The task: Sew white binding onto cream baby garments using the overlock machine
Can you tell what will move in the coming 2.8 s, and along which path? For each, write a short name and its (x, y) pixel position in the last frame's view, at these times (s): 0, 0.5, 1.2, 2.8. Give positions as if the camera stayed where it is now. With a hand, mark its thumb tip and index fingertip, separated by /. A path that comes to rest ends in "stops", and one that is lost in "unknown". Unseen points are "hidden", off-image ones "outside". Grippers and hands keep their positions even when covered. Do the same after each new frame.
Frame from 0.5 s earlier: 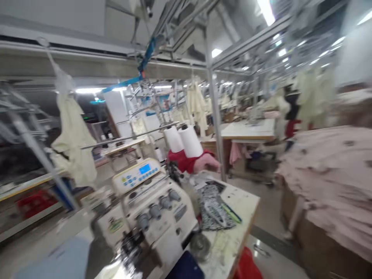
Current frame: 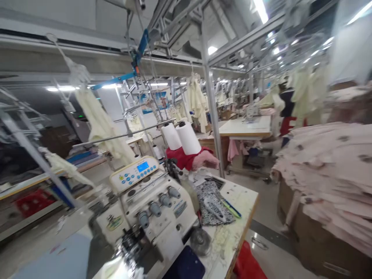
white binding strip: hidden outside (125, 276) outside

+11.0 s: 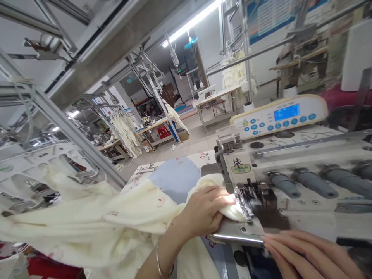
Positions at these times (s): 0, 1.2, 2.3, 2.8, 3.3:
cream baby garment: (137, 217) (123, 226) (115, 224) (136, 216) (174, 204)
left hand: (222, 206)/(236, 203) (198, 264)/(193, 262) (191, 273)/(195, 258) (222, 204)/(218, 208) (218, 190)/(222, 187)
right hand: (270, 244)/(260, 235) outside outside/(214, 260) unknown

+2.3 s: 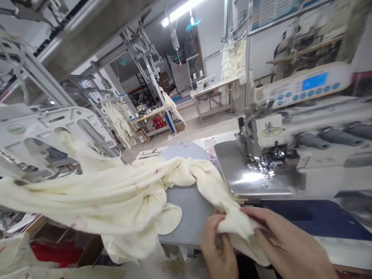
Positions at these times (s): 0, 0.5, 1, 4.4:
cream baby garment: (139, 194) (162, 184) (206, 168) (162, 176)
left hand: (219, 228)/(219, 218) (243, 171)/(240, 175) (244, 156)/(246, 155) (241, 165)/(244, 168)

